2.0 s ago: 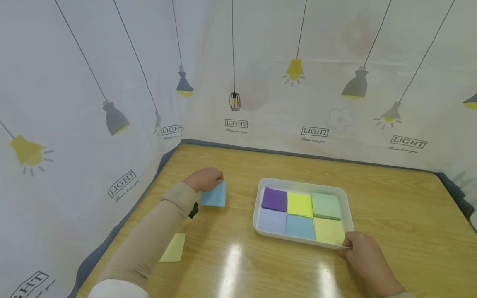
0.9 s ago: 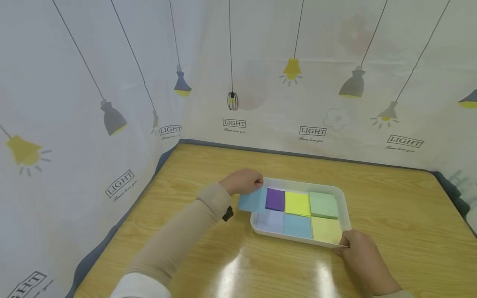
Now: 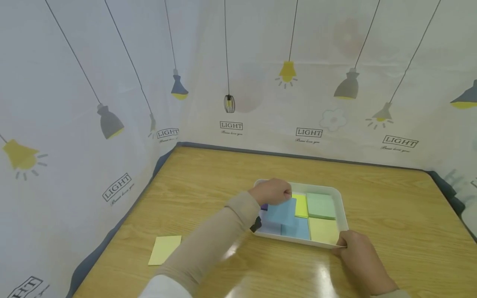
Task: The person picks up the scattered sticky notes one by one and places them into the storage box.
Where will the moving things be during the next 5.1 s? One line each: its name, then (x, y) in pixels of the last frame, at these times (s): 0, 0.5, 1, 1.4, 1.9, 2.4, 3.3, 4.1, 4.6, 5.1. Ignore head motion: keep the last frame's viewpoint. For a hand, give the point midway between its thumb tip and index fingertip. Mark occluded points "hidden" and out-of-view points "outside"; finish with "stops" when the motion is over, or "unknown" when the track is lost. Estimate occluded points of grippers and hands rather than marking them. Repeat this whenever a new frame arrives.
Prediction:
blue sticky note: (281, 211) (293, 220) (295, 225) stops
left hand: (285, 196) (297, 204) (299, 208) (297, 214) (299, 217) (298, 217) (294, 217) (277, 215) (255, 218) (240, 222)

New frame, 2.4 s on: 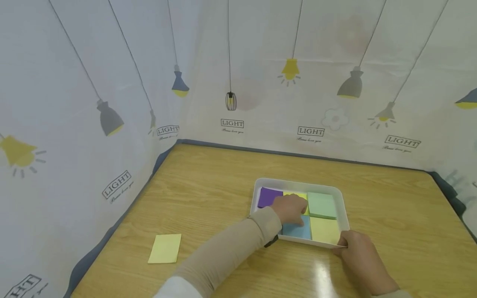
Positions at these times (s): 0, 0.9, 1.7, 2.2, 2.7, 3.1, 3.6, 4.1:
left hand: (299, 217) (296, 216) (279, 214) (256, 217) (241, 221) (222, 225) (208, 229) (187, 233)

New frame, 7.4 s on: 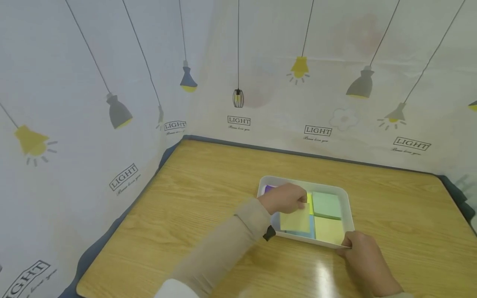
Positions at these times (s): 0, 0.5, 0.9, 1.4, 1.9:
pale yellow sticky note: (295, 218) (311, 222) (323, 227) (332, 230) (332, 231)
left hand: (300, 203) (315, 208) (325, 211) (336, 217) (336, 217)

